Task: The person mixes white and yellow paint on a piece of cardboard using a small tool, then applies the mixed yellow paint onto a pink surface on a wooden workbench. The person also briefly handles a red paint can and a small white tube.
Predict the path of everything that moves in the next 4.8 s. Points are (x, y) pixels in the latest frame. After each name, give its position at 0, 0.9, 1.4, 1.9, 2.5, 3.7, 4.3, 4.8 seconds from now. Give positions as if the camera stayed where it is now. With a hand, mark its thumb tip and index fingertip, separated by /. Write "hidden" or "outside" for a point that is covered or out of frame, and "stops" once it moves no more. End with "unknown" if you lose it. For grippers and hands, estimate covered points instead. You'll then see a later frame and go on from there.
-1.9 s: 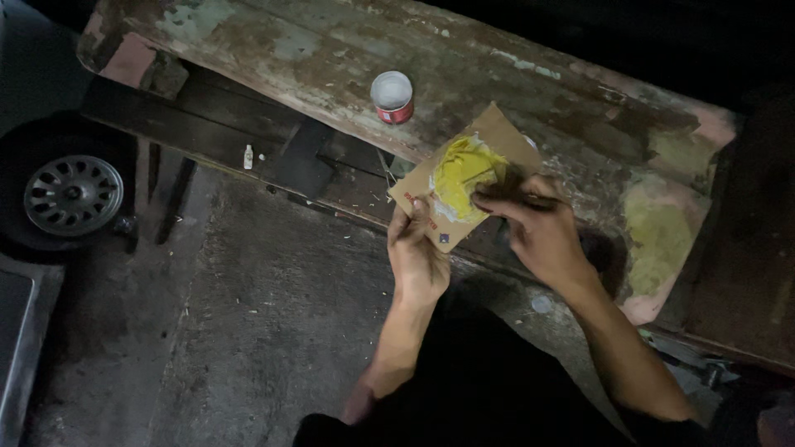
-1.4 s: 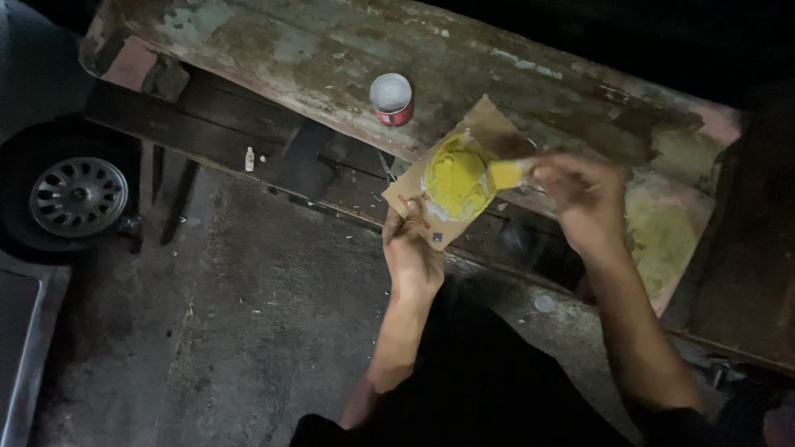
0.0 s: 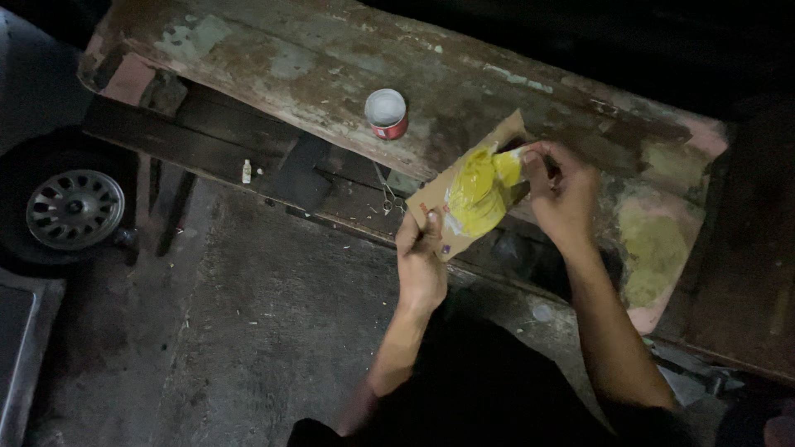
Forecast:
brown cardboard piece with yellow paint: (473, 186) (484, 194) (477, 188) (475, 180) (506, 178) (487, 180) (501, 185) (459, 173)
small flat spreader card: (512, 166) (501, 168) (480, 191) (497, 192) (521, 199) (534, 192) (529, 198) (553, 196)
left hand: (433, 213)/(440, 193) (437, 209)/(446, 187) (425, 206)/(432, 184) (418, 205)/(426, 181) (447, 224)/(442, 208) (438, 225)/(429, 193) (444, 229)/(448, 208) (410, 226)/(405, 197)
right hand: (529, 157)/(526, 152) (519, 157)/(515, 148) (499, 205)/(489, 199) (527, 194)/(512, 194) (525, 220)/(519, 216) (556, 199)/(553, 188) (548, 209)/(553, 219) (570, 210)/(572, 216)

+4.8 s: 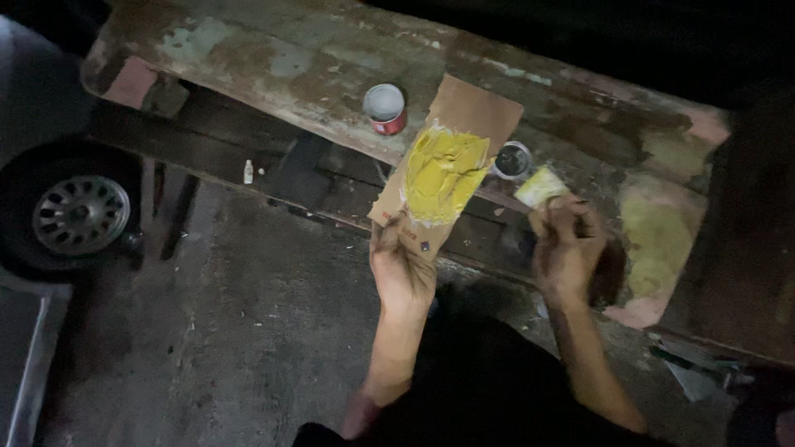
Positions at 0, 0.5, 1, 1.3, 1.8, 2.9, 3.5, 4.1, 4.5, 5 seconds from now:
brown cardboard piece with yellow paint: (446, 166) (467, 174) (442, 153) (430, 159) (459, 177) (467, 178) (470, 199) (483, 198) (477, 194) (489, 197)
small flat spreader card: (542, 190) (508, 163) (482, 210) (537, 189) (525, 177) (488, 220) (497, 209) (489, 191) (514, 186) (512, 201)
left hand: (396, 218)/(393, 190) (412, 217)/(409, 190) (384, 209)/(381, 175) (380, 207)/(372, 180) (417, 215)/(402, 188) (436, 212)/(425, 186) (437, 218)/(439, 191) (426, 220)/(437, 197) (428, 220)/(434, 194) (440, 221)/(447, 198)
right hand: (559, 204)/(560, 209) (525, 187)/(529, 201) (501, 223)/(509, 231) (556, 200)/(571, 213) (539, 178)/(540, 157) (503, 214)/(503, 198) (509, 207)/(505, 190) (511, 218)/(490, 201) (536, 194)/(533, 180) (530, 189)/(530, 179)

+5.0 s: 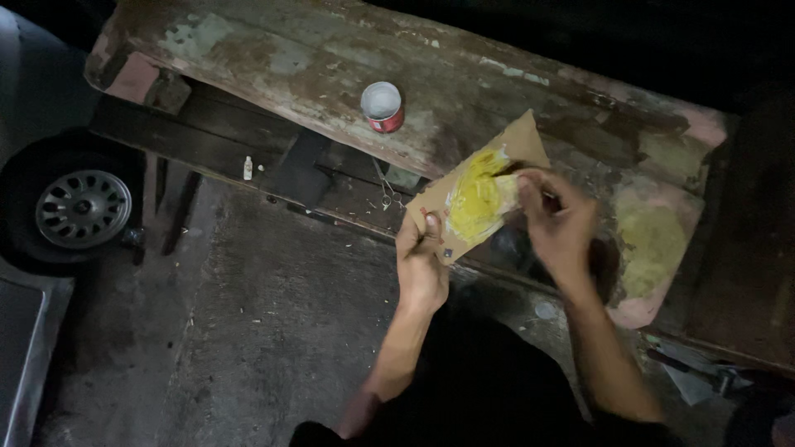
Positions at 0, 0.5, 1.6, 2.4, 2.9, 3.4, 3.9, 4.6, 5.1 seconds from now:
brown cardboard piece with yellow paint: (481, 189) (481, 191) (485, 190) (484, 192) (486, 196) (489, 190) (489, 206) (484, 181) (488, 177)
small flat spreader card: (504, 192) (518, 178) (476, 189) (504, 195) (481, 190) (516, 185) (500, 195) (514, 198) (519, 172)
left hand: (432, 214)/(439, 190) (434, 213)/(439, 187) (440, 210)/(448, 190) (438, 211)/(446, 190) (439, 214)/(443, 193) (432, 212)/(437, 186) (446, 213)/(455, 191) (427, 209)/(430, 184) (441, 209)/(442, 183)
right hand: (522, 179)/(522, 169) (533, 165)/(531, 155) (485, 197)/(483, 195) (522, 182)/(521, 171) (505, 193)/(495, 187) (535, 190)/(537, 179) (503, 194)/(501, 179) (529, 210)/(519, 205) (534, 171)/(535, 159)

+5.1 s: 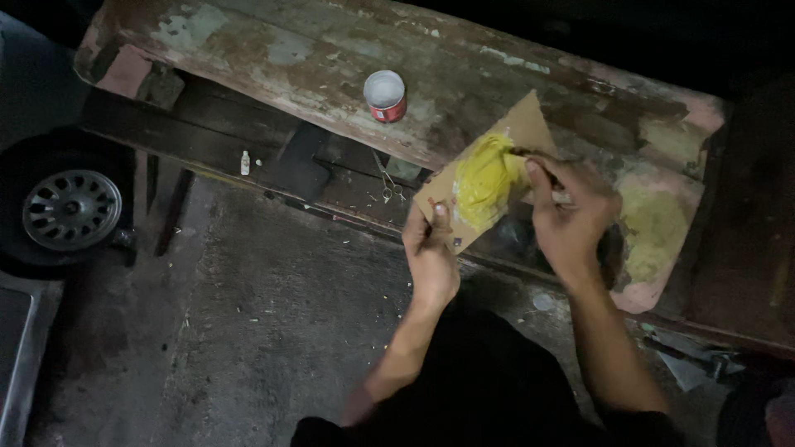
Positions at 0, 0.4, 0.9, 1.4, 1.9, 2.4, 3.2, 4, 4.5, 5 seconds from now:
brown cardboard piece with yellow paint: (487, 174) (487, 173) (498, 189) (490, 186) (488, 182) (486, 189) (473, 181) (497, 199) (490, 191) (497, 179)
small flat spreader card: (518, 169) (503, 170) (484, 210) (514, 178) (534, 166) (533, 179) (479, 198) (499, 206) (496, 222) (516, 205)
left hand: (440, 206)/(441, 181) (442, 201)/(444, 178) (442, 197)/(458, 183) (442, 205)/(454, 181) (439, 204)/(444, 176) (437, 207)/(446, 181) (433, 200)/(439, 172) (440, 206)/(453, 187) (424, 202)/(438, 178) (433, 211)/(434, 181)
right hand: (534, 168)/(534, 156) (527, 184)/(519, 176) (499, 227)/(490, 226) (527, 180)/(517, 175) (556, 165)/(558, 155) (551, 168)/(551, 160) (496, 186)/(495, 175) (518, 210)/(514, 207) (509, 227)/(502, 226) (532, 206)/(529, 206)

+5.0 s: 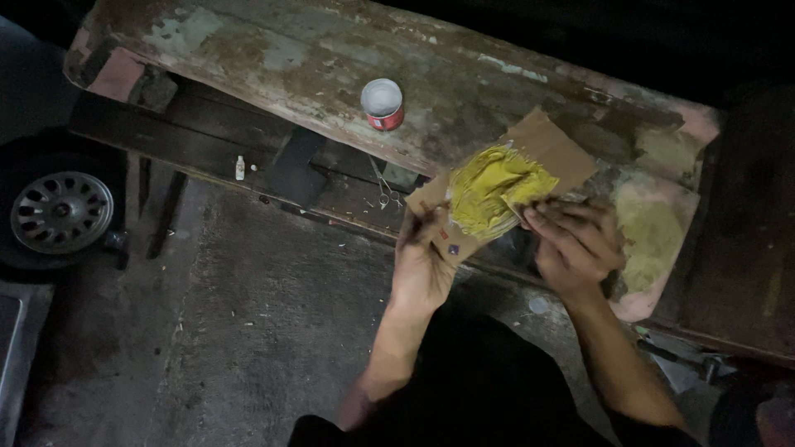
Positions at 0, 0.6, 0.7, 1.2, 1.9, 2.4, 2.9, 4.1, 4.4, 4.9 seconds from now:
brown cardboard piece with yellow paint: (499, 185) (490, 188) (485, 190) (474, 186) (494, 185) (471, 172) (472, 174) (474, 185) (477, 186) (472, 181)
small flat spreader card: (518, 211) (526, 206) (524, 207) (562, 193) (541, 184) (546, 196) (540, 164) (523, 190) (515, 167) (505, 169)
left hand: (435, 216)/(437, 185) (425, 215)/(425, 193) (423, 219)/(431, 194) (418, 222)/(415, 202) (436, 218)/(438, 198) (419, 215)/(416, 193) (429, 214)/(418, 187) (437, 215)/(427, 192) (442, 217)/(429, 191) (435, 217)/(419, 192)
right hand: (534, 213)/(531, 212) (522, 227)/(527, 229) (524, 229)/(529, 232) (592, 198)/(590, 190) (560, 197)/(550, 213) (569, 201)/(562, 206) (551, 174)/(555, 161) (538, 182)/(536, 175) (528, 175)/(531, 163) (509, 195)/(512, 173)

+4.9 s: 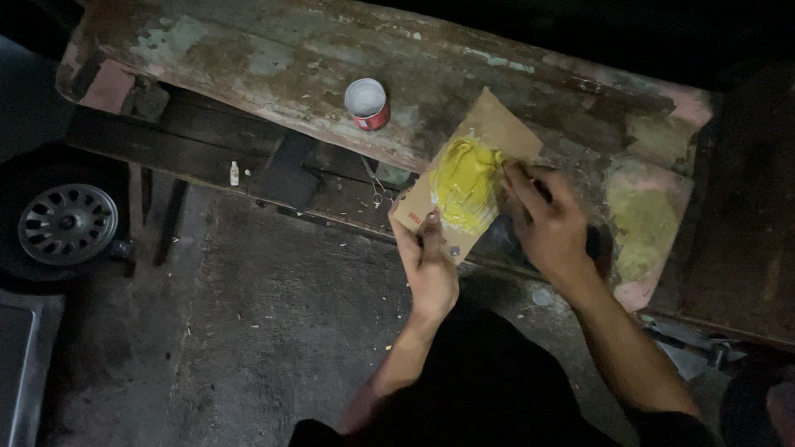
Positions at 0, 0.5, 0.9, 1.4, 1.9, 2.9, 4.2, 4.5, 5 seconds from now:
brown cardboard piece with yellow paint: (468, 176) (425, 167) (418, 156) (439, 170) (453, 170) (462, 180) (472, 186) (478, 184) (478, 179)
small flat spreader card: (502, 163) (479, 188) (512, 168) (498, 174) (475, 202) (503, 185) (530, 167) (516, 180) (479, 200)
left hand: (433, 216)/(415, 191) (392, 214)/(374, 192) (383, 204)/(366, 181) (400, 210)/(383, 188) (424, 215)/(403, 188) (435, 234)/(413, 192) (428, 221)/(414, 189) (434, 222)/(419, 190) (446, 242)/(426, 189)
right hand: (507, 189)/(510, 166) (490, 227)/(476, 199) (529, 169)/(527, 169) (515, 166)/(510, 166) (490, 195)/(486, 189) (523, 177)/(516, 173) (548, 155)/(545, 152) (531, 172)/(530, 167) (492, 192)/(490, 181)

